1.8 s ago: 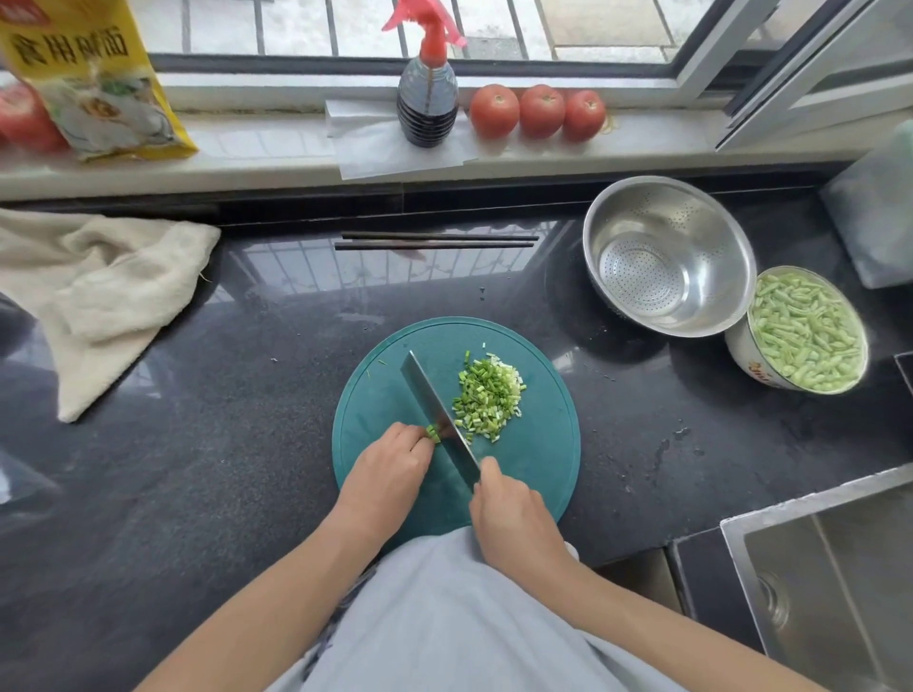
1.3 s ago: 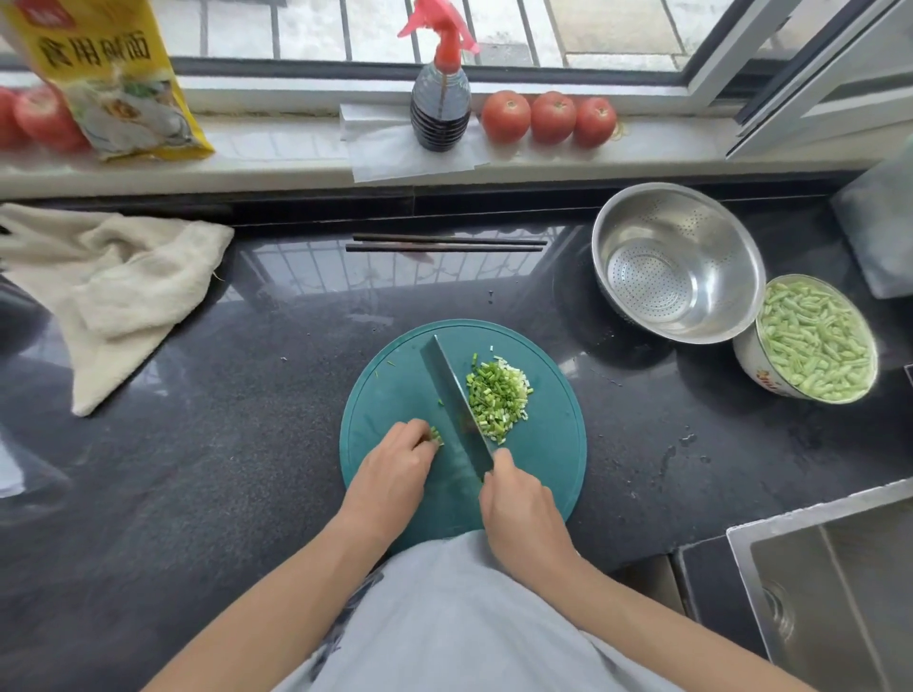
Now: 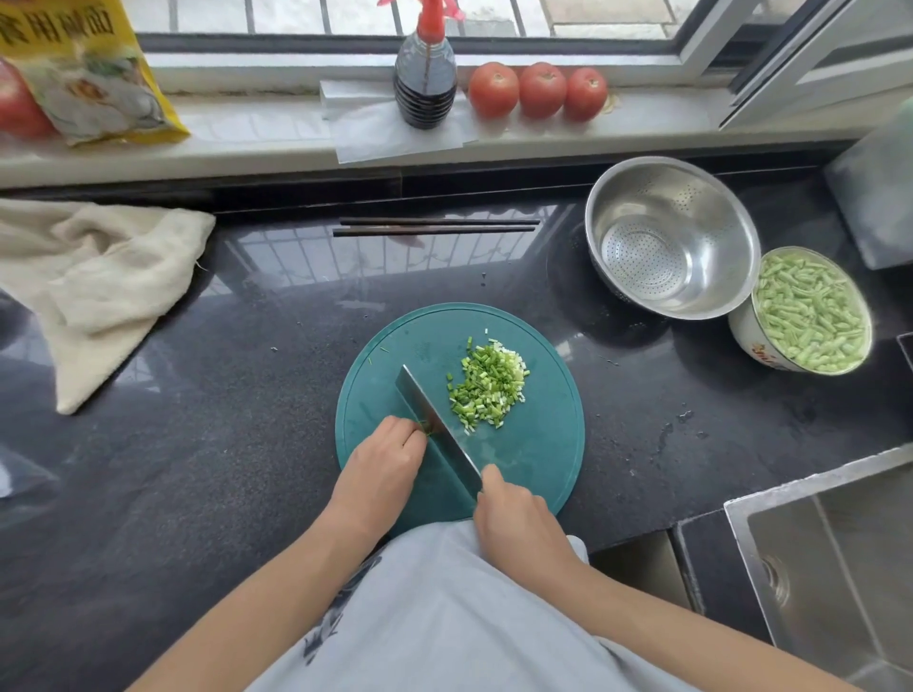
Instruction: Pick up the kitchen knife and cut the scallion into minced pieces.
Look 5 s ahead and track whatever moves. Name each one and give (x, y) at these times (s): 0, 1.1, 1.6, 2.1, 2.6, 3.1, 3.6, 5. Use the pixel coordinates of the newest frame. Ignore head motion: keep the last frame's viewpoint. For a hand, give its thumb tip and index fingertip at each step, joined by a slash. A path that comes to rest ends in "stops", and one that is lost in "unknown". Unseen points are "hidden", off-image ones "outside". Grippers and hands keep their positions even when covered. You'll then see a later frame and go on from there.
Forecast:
steel cleaver with wooden handle: (444, 434) (428, 384) (421, 427) (439, 432) (407, 408) (411, 435) (430, 411) (411, 445)
bunch of green scallion stalks: (425, 429) (414, 437) (411, 435) (406, 438) (406, 442) (400, 452) (396, 467) (394, 445)
left hand: (399, 455)/(414, 450) (394, 444)/(404, 452) (386, 458)/(401, 452) (396, 452)/(397, 444) (391, 435)/(396, 441) (387, 435)/(394, 439) (384, 437)/(389, 439) (383, 450)/(376, 452)
right hand: (493, 496)/(492, 503) (459, 448)/(463, 457) (461, 495)/(461, 497) (473, 497)/(479, 507) (441, 480)/(443, 483) (448, 506)/(451, 516) (458, 482)/(464, 495) (455, 516)/(451, 521)

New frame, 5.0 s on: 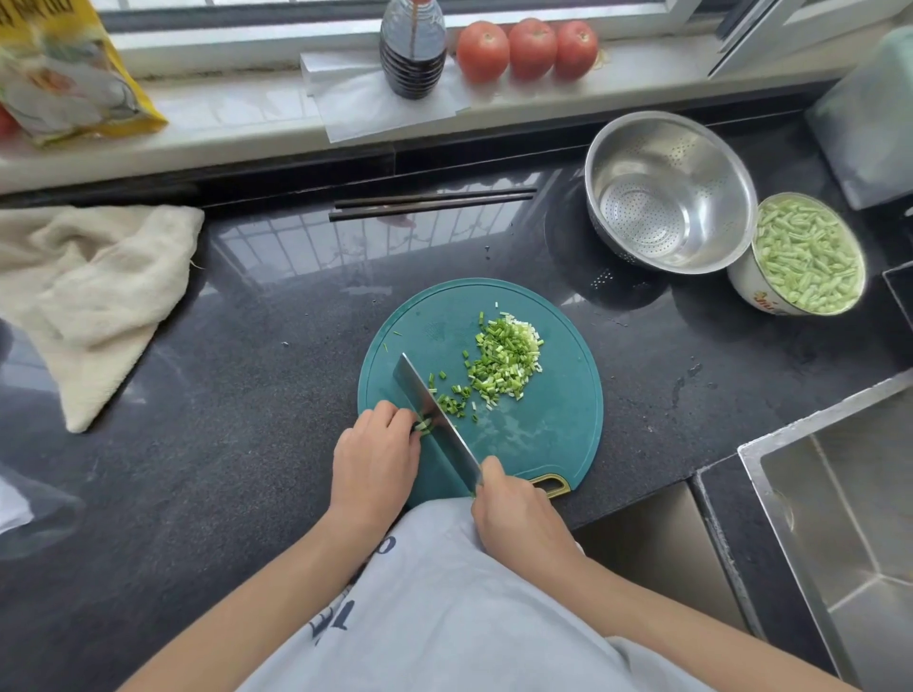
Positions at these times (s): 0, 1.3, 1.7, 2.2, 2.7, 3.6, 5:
steel cleaver with wooden handle: (441, 424) (430, 403) (410, 420) (414, 433) (441, 424) (391, 392) (393, 412)
bunch of green scallion stalks: (421, 427) (413, 435) (404, 427) (394, 427) (400, 431) (400, 434) (372, 405)
left hand: (410, 433)/(404, 435) (394, 451)/(404, 444) (380, 447)/(389, 452) (372, 459)/(385, 459) (387, 442)/(383, 440) (394, 436)/(370, 445) (359, 402)/(352, 415)
right hand: (493, 488)/(490, 494) (466, 467)/(474, 477) (467, 482)/(462, 485) (468, 493)/(465, 497) (483, 489)/(490, 501) (437, 455)/(441, 460) (443, 475)/(447, 486)

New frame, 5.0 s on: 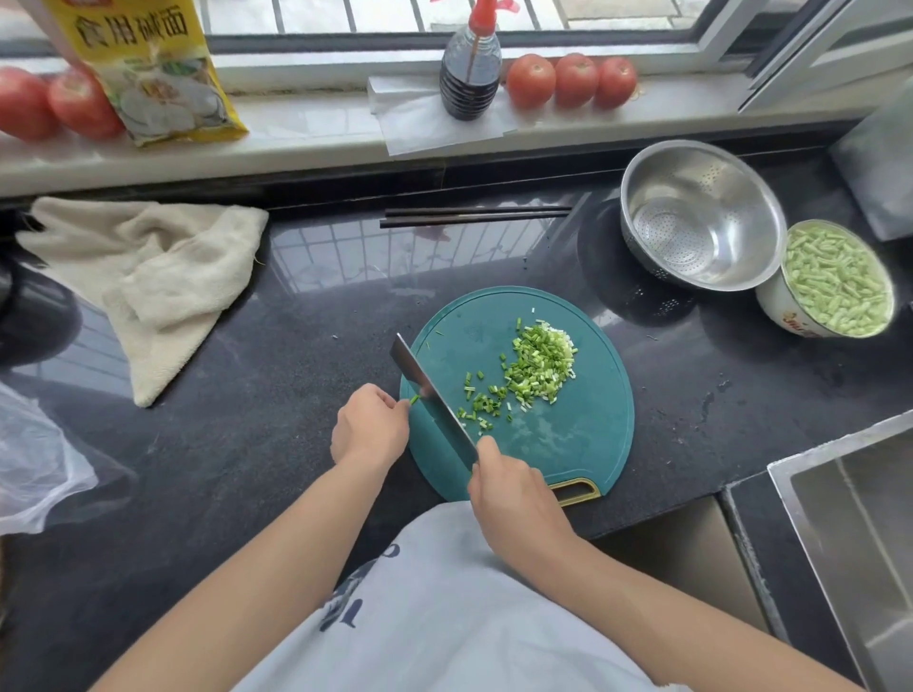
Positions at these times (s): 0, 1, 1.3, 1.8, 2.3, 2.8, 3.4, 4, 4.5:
steel cleaver with wooden handle: (438, 404) (456, 397) (470, 406) (474, 426) (453, 419) (462, 431) (444, 432) (425, 364) (466, 404)
bunch of green scallion stalks: (414, 399) (423, 400) (443, 416) (435, 416) (436, 416) (431, 420) (419, 413) (421, 416) hidden
left hand: (402, 395)/(394, 408) (414, 404)/(403, 401) (428, 406)/(433, 415) (421, 413)/(425, 421) (424, 409)/(428, 415) (417, 417)/(426, 418) (410, 408)/(403, 420) (415, 409)/(406, 423) (422, 417)/(411, 425)
right hand: (484, 466)/(488, 476) (493, 461)/(502, 476) (505, 469)/(513, 481) (514, 492)/(521, 503) (492, 489)/(494, 494) (501, 499)/(507, 508) (494, 503)/(489, 507) (453, 432)/(452, 427) (493, 471)/(497, 481)

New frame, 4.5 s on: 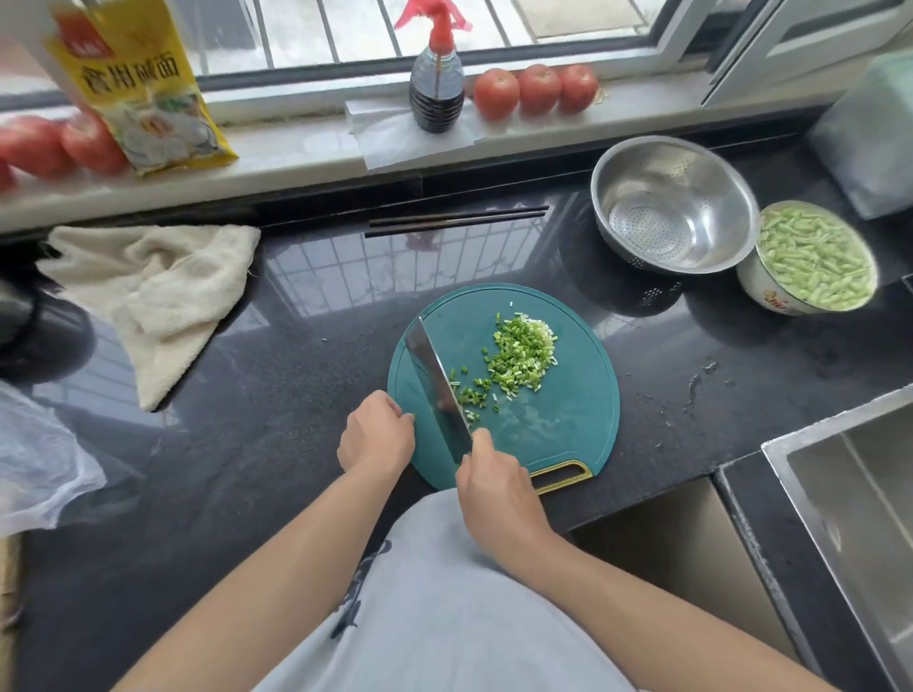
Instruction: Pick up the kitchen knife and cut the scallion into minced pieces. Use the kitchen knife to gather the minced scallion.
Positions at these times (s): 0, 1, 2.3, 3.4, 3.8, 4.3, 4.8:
steel cleaver with wooden handle: (442, 391) (421, 414) (524, 391) (526, 397) (585, 398) (589, 352) (614, 349)
left hand: (407, 409)/(397, 418) (379, 433)/(390, 405) (421, 457)/(443, 385) (540, 408)/(593, 346) (483, 404)/(526, 337) (525, 411)/(551, 336) (517, 418)/(526, 353)
right hand: (471, 454)/(475, 462) (455, 474)/(461, 483) (545, 438)/(531, 436) (623, 441)/(603, 420) (665, 458)/(660, 428) (627, 414)/(629, 418) (623, 396)/(623, 392)

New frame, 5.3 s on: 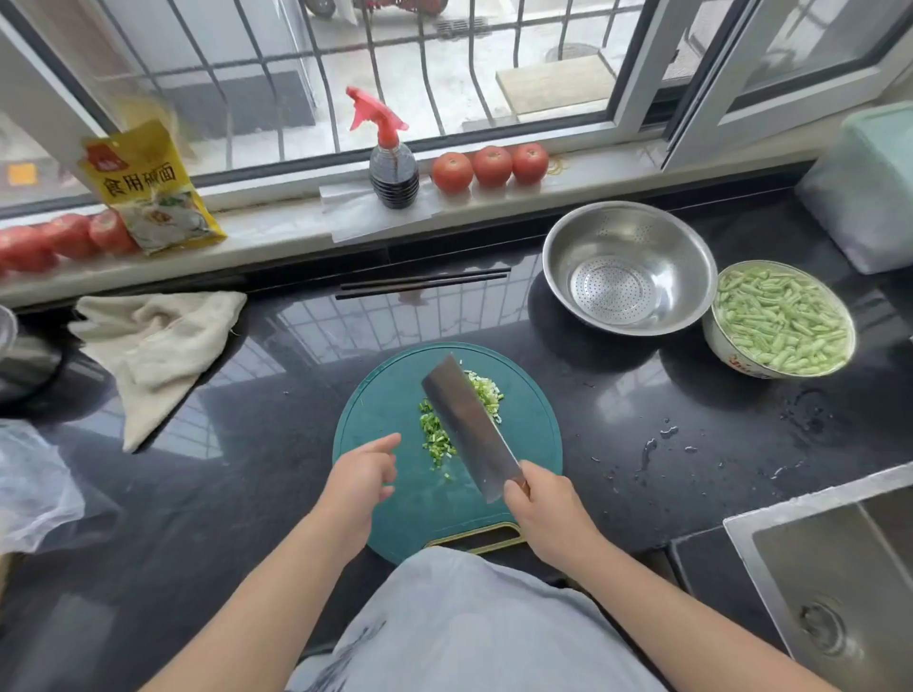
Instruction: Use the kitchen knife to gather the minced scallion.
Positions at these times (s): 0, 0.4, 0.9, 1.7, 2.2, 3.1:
steel cleaver with wooden handle: (476, 434) (458, 438) (398, 432) (434, 453) (441, 477) (411, 484)
left hand: (390, 475)/(403, 435) (355, 558)/(364, 536) (344, 523)/(370, 491) (345, 522)/(368, 494) (339, 526)/(358, 517) (423, 460)/(432, 452)
right hand: (513, 481)/(526, 500) (503, 475)/(512, 488) (413, 485)/(420, 500) (467, 500)/(477, 514) (489, 528)/(484, 493) (445, 581)/(435, 520)

